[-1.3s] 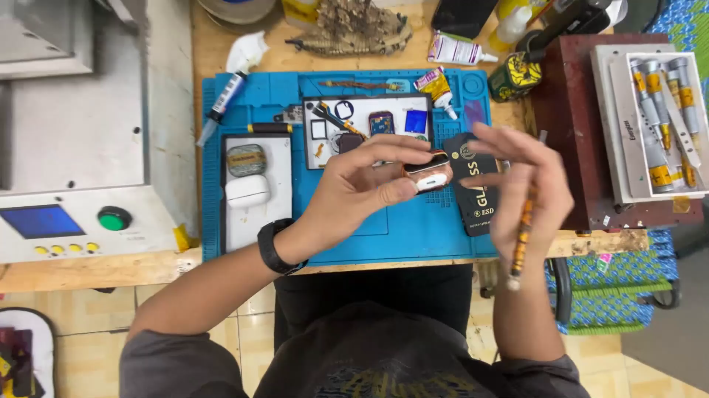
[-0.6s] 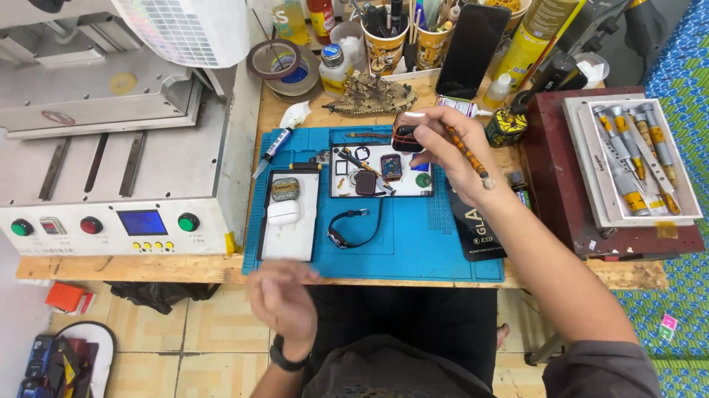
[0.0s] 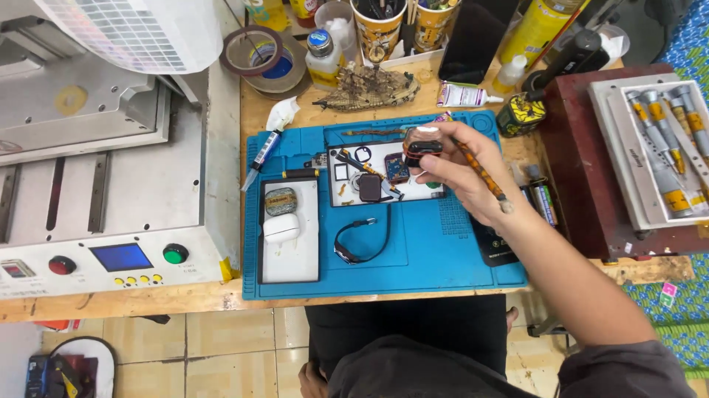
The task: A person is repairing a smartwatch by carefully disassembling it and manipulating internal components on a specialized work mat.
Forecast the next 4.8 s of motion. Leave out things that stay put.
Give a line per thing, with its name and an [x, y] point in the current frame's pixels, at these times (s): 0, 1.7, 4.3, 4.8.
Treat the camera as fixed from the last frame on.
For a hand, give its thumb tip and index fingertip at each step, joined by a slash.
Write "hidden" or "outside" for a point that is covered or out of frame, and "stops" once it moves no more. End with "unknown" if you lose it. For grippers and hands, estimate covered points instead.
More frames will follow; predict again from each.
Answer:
smartwatch strapped to a copper and white holder: [422, 147] [473, 121] [462, 126] [467, 117]
craft knife with orange patterned handle: [477, 168] [516, 159] [508, 165] [511, 158]
right hand: [423, 161]/[418, 133] [464, 131]/[477, 104] [457, 137]/[469, 112] [460, 131]/[474, 106]

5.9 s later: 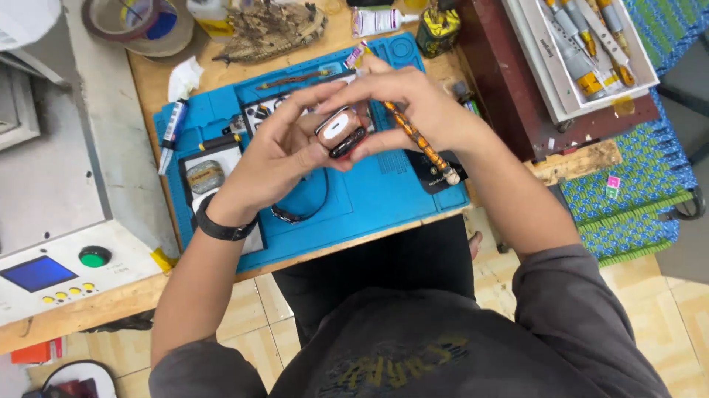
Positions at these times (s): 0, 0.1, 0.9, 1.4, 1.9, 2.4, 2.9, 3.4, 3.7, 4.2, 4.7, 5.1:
smartwatch strapped to a copper and white holder: [340, 132] [338, 135] [348, 129] [351, 129] [323, 130] [308, 140] [307, 140] [305, 141] [303, 141] [303, 137] [301, 127] [313, 138]
craft knife with orange patterned handle: [412, 133] [412, 140] [488, 182] [485, 182] [531, 137] [428, 94] [444, 156] [441, 158] [437, 155] [435, 151] [399, 127] [388, 138]
left hand: [326, 152]/[340, 86] [324, 157]/[339, 89] [349, 149]/[356, 102] [351, 150]/[358, 102] [332, 156]/[330, 98] [321, 169]/[308, 106] [329, 162]/[298, 106] [327, 162]/[299, 103] [328, 159]/[294, 105] [325, 157]/[297, 101] [308, 147]/[310, 91] [307, 150]/[304, 95]
right hand: [352, 158]/[326, 115] [351, 159]/[323, 109] [442, 173]/[443, 174] [446, 168]/[441, 171] [469, 130]/[469, 120] [394, 116]/[376, 109] [392, 169]/[380, 151] [394, 171]/[383, 149] [391, 166]/[384, 146] [385, 162]/[381, 142] [380, 129]/[367, 119] [348, 145]/[353, 126]

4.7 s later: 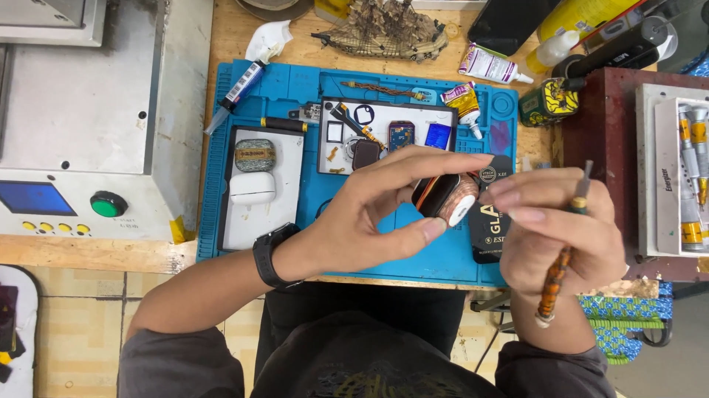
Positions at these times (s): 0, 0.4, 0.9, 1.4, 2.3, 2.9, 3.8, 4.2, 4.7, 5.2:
smartwatch strapped to a copper and white holder: [446, 197] [443, 206] [437, 205] [438, 206] [437, 208] [438, 208] [449, 196] [445, 207] [451, 213] [425, 185]
craft knife with orange patterned handle: [564, 249] [528, 243] [523, 241] [522, 242] [521, 242] [522, 240] [544, 304] [540, 300] [596, 311] [583, 262]
left hand: [446, 222]/[475, 164] [442, 224]/[477, 173] [440, 219]/[474, 175] [439, 220]/[473, 179] [443, 222]/[473, 182] [443, 224]/[471, 181] [443, 204]/[470, 165] [443, 210]/[472, 178] [446, 224]/[477, 183] [426, 196]/[453, 149]
right hand: [543, 242]/[515, 214] [469, 224]/[485, 207] [465, 227]/[481, 209] [464, 227]/[479, 209] [463, 226]/[475, 210] [463, 225]/[476, 206] [510, 262]/[505, 262] [509, 257]/[501, 261] [562, 260]/[557, 260] [533, 260]/[510, 220]

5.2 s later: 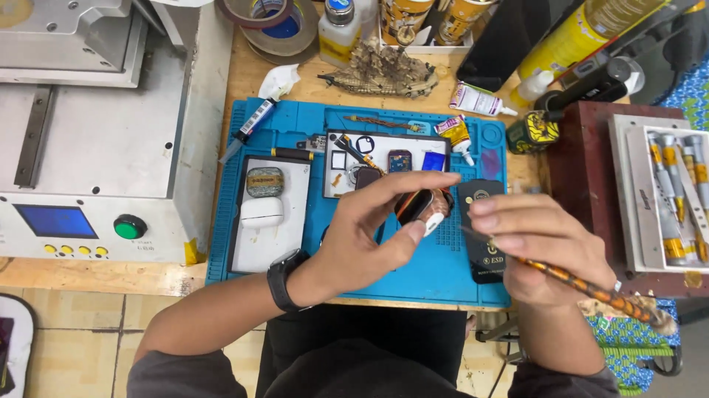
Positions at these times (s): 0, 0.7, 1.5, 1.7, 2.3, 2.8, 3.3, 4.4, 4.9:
craft knife with orange patterned handle: [565, 276] [515, 289] [509, 294] [510, 296] [509, 301] [505, 297] stops
right hand: [521, 275]/[500, 240] [475, 285]/[464, 240] [468, 280]/[464, 245] [473, 282]/[464, 245] [467, 280]/[464, 249] [464, 279]/[459, 246] stops

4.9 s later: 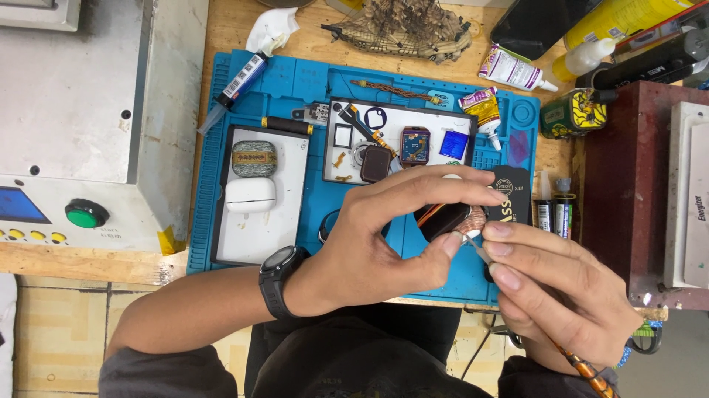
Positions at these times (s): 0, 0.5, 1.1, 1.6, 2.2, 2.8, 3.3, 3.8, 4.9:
smartwatch strapped to a copper and white holder: [450, 219] [465, 197] [472, 215] [475, 222] [475, 239] [469, 231] stops
craft knife with orange patterned handle: [553, 341] outside [557, 326] [560, 319] [653, 339] [613, 343] [590, 351] [578, 347] [568, 282]
left hand: [461, 233]/[493, 200] [464, 196]/[491, 175] [467, 215]/[499, 193] [474, 224]/[504, 200] [476, 245]/[509, 215] [480, 240]/[511, 209] [472, 246]/[502, 212] [473, 248]/[497, 210] [475, 254]/[509, 217]
right hand: [498, 303]/[498, 269] [685, 249]/outside [528, 292]/[521, 281] [526, 286]/[521, 277] [600, 292]/[590, 284] [546, 312]/[532, 275] [526, 325]/[520, 283] [514, 312]/[514, 277] [517, 263]/[514, 248]

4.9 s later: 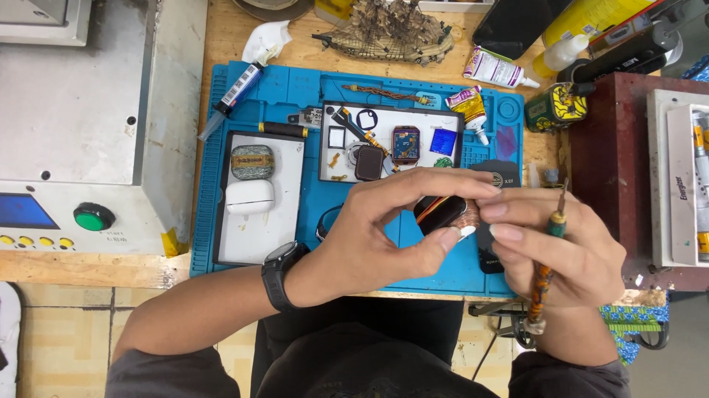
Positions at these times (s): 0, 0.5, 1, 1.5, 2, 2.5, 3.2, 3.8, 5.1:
smartwatch strapped to a copper and white holder: [446, 213] [445, 221] [444, 224] [445, 228] [444, 227] [444, 226] [443, 224] [443, 225] [479, 246]
craft knife with orange patterned handle: [548, 256] [531, 250] [529, 257] [532, 267] [529, 268] [528, 266] [524, 265] [525, 270] [565, 305]
left hand: [458, 232]/[486, 195] [462, 234]/[490, 208] [461, 238]/[487, 211] [460, 240]/[485, 215] [460, 237]/[484, 215] [462, 242]/[484, 210] [458, 239]/[485, 206] [460, 236]/[484, 213] [484, 245]/[503, 225]
right hand: [501, 244]/[497, 229] [468, 244]/[479, 225] [470, 246]/[478, 231] [471, 248]/[482, 236] [469, 248]/[481, 233] [470, 247]/[479, 235] [463, 246]/[475, 232] [470, 244]/[482, 236] [524, 282]/[518, 273]

